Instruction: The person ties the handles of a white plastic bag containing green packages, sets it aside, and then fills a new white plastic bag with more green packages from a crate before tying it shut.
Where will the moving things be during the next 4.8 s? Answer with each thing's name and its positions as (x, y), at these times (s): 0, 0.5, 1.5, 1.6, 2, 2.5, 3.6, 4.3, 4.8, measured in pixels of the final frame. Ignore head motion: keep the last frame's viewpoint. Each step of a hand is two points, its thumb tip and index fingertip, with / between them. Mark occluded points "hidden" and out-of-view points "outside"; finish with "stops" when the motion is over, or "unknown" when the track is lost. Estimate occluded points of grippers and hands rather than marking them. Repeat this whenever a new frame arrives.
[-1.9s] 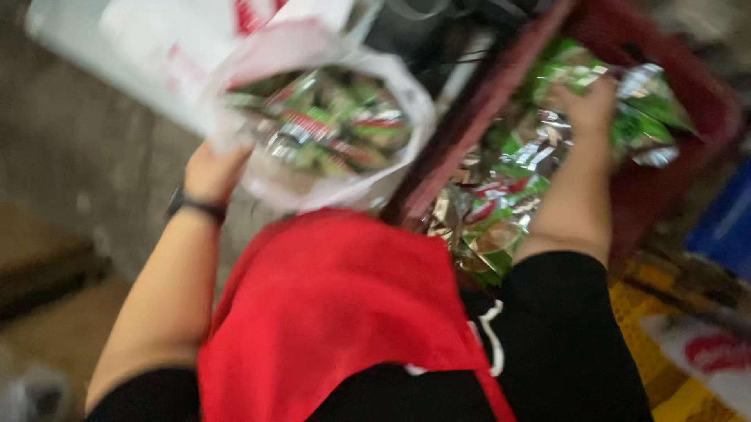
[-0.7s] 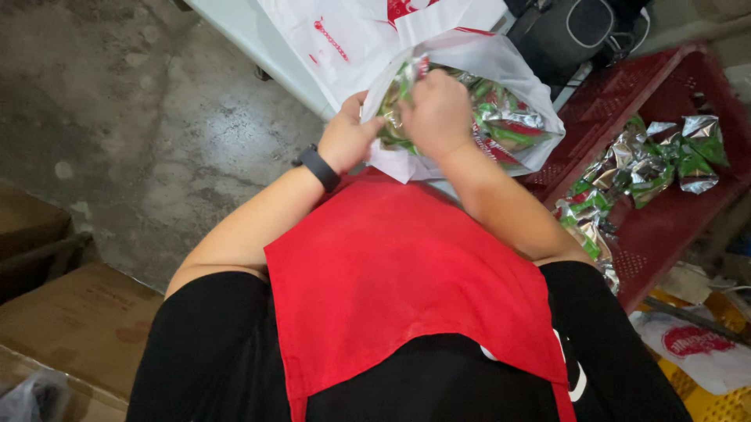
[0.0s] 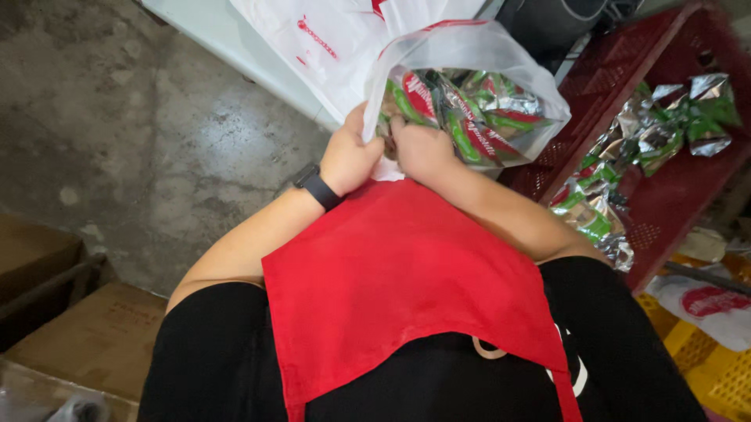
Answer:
white plastic bag with red logo: (464, 96) (467, 103) (438, 106) stops
green snack package: hidden hidden hidden hidden hidden hidden (469, 95) (519, 108) (478, 111)
left hand: (374, 136)/(367, 97) (380, 132)/(373, 89) (472, 165)/(499, 135) (480, 173)/(507, 145) (466, 171)/(483, 127) (450, 167)/(465, 131) (420, 160)/(426, 136) (465, 96)/(500, 55) (445, 94)/(451, 72)
right hand: (402, 145)/(401, 134) (381, 134)/(388, 100) (653, 210)/(664, 201) (659, 231)/(667, 225) (579, 237)/(591, 198) (553, 192)/(569, 192) (508, 91)/(507, 75) (544, 119)/(552, 102) (481, 132)/(503, 100)

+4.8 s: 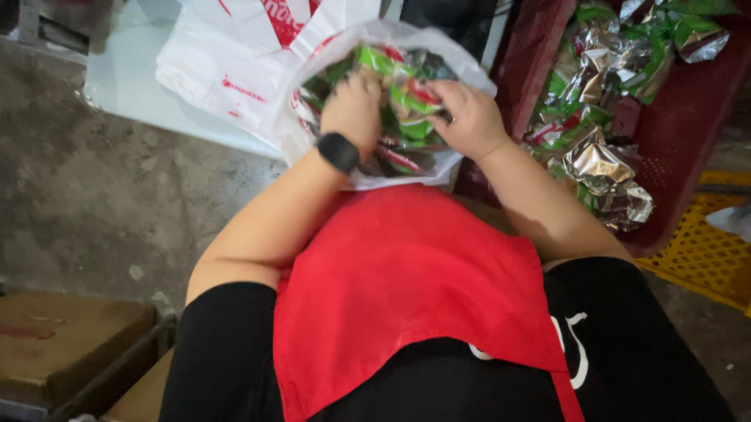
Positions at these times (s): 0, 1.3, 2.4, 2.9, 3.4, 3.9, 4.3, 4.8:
white plastic bag with red logo: (387, 103) (387, 103) (387, 103) (376, 113) (381, 107) (394, 104) (397, 106) (412, 112)
green snack package: (413, 103) (412, 112) (431, 117) (440, 115) (440, 115) (440, 115) hidden hidden
left hand: (381, 99)/(380, 76) (372, 97)/(368, 93) (396, 133)/(398, 130) (405, 128)/(395, 120) (396, 131)/(397, 112) (275, 139)/(276, 144) (334, 158)/(320, 127) (292, 162)/(294, 148)
right hand: (429, 120)/(434, 84) (409, 143)/(416, 120) (452, 115)/(453, 105) (468, 114)/(475, 116) (459, 129)/(473, 104) (521, 84)/(524, 78) (535, 91)/(520, 100) (582, 114)/(570, 59)

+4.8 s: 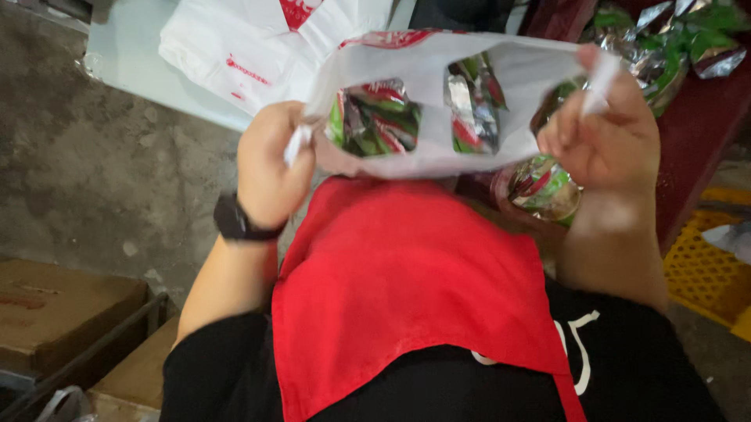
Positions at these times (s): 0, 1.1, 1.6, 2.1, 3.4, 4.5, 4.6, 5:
white plastic bag with red logo: (428, 105) (433, 111) (444, 110) (476, 91) (439, 68) (411, 91) (406, 94) (425, 90)
pair of green snack packages: hidden hidden hidden hidden (481, 126) (390, 92) (399, 95) (411, 79)
left hand: (302, 148)/(305, 134) (327, 175)/(331, 158) (312, 160)/(316, 172) (322, 139)/(355, 112) (300, 103)/(325, 47) (317, 130)/(347, 69) (312, 133)/(343, 66) (322, 135)/(351, 80)
right hand: (600, 121)/(594, 64) (360, 125)/(366, 105) (545, 117)/(574, 47) unknown

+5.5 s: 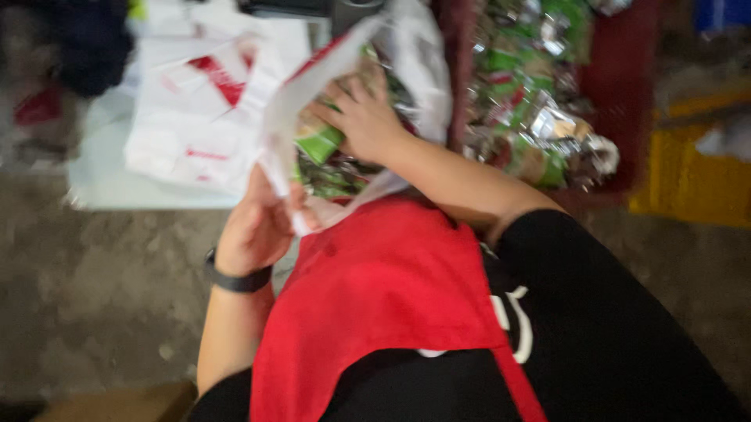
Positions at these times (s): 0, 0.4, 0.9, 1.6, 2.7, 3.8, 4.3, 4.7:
white plastic bag with red logo: (352, 117) (362, 110) (348, 123) (329, 122) (315, 128) (324, 129) (337, 121) (316, 132)
pair of green snack packages: hidden hidden hidden (534, 73) (312, 143) (285, 147) stops
left hand: (248, 206)/(269, 143) (218, 205)/(256, 152) (203, 210)/(235, 168) (212, 212)/(234, 161) (240, 220)/(234, 147) (312, 127)/(288, 101) (310, 111)/(304, 121) (324, 150)/(320, 154)
right hand: (337, 148)/(308, 107) (446, 115)/(444, 83) (532, 144)/(550, 121) (527, 108)/(530, 86) (346, 129)/(361, 87) (331, 221)/(316, 187) (343, 209)/(339, 195) (325, 124)/(336, 132)

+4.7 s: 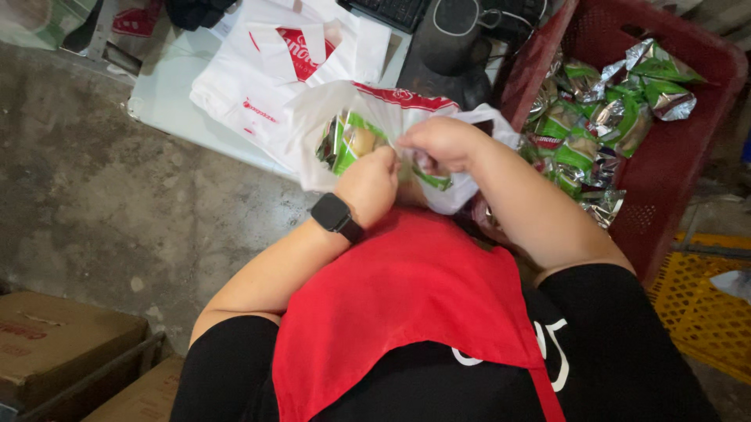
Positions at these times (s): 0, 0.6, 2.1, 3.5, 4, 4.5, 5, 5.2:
white plastic bag with red logo: (393, 147) (384, 153) (395, 147) (396, 143) (398, 144) (396, 143) (409, 148) (405, 146)
left hand: (396, 164)/(390, 166) (399, 180)/(397, 176) (382, 156)/(384, 154) (392, 152)/(394, 149) (389, 148)/(388, 148) (379, 170)/(385, 151) (313, 158)/(314, 157) (363, 169)/(337, 161)
right hand: (401, 142)/(408, 153) (404, 162)/(399, 168) (408, 135)/(403, 138) (404, 144)/(408, 106) (401, 150)/(405, 147) (445, 146)/(456, 131) (536, 147)/(528, 141) (493, 120)/(489, 118)

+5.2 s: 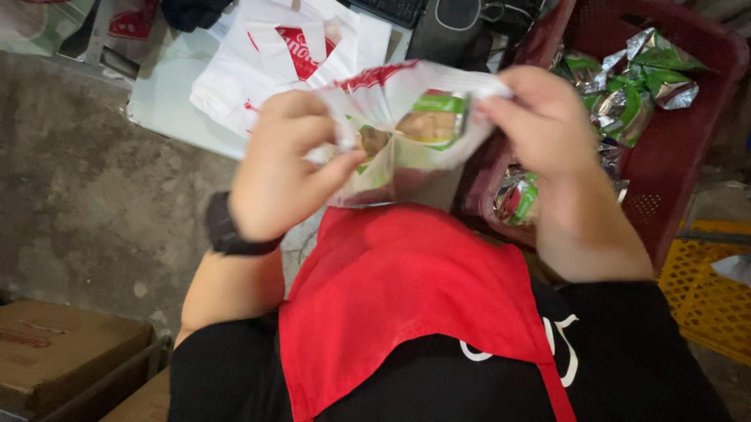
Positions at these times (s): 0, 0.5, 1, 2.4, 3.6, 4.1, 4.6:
white plastic bag with red logo: (399, 131) (384, 150) (373, 144) (380, 132) stops
left hand: (356, 156)/(330, 147) (402, 138)/(396, 127) (366, 130)/(363, 136) (372, 173)/(377, 154) (393, 143)/(393, 131) (386, 128)/(383, 129) (392, 140)/(388, 132)
right hand: (489, 103)/(485, 102) (421, 130)/(422, 121) (382, 146)/(376, 109) (457, 117)/(435, 91) (400, 113)/(398, 111) (396, 144)/(396, 110) (402, 130)/(407, 100)

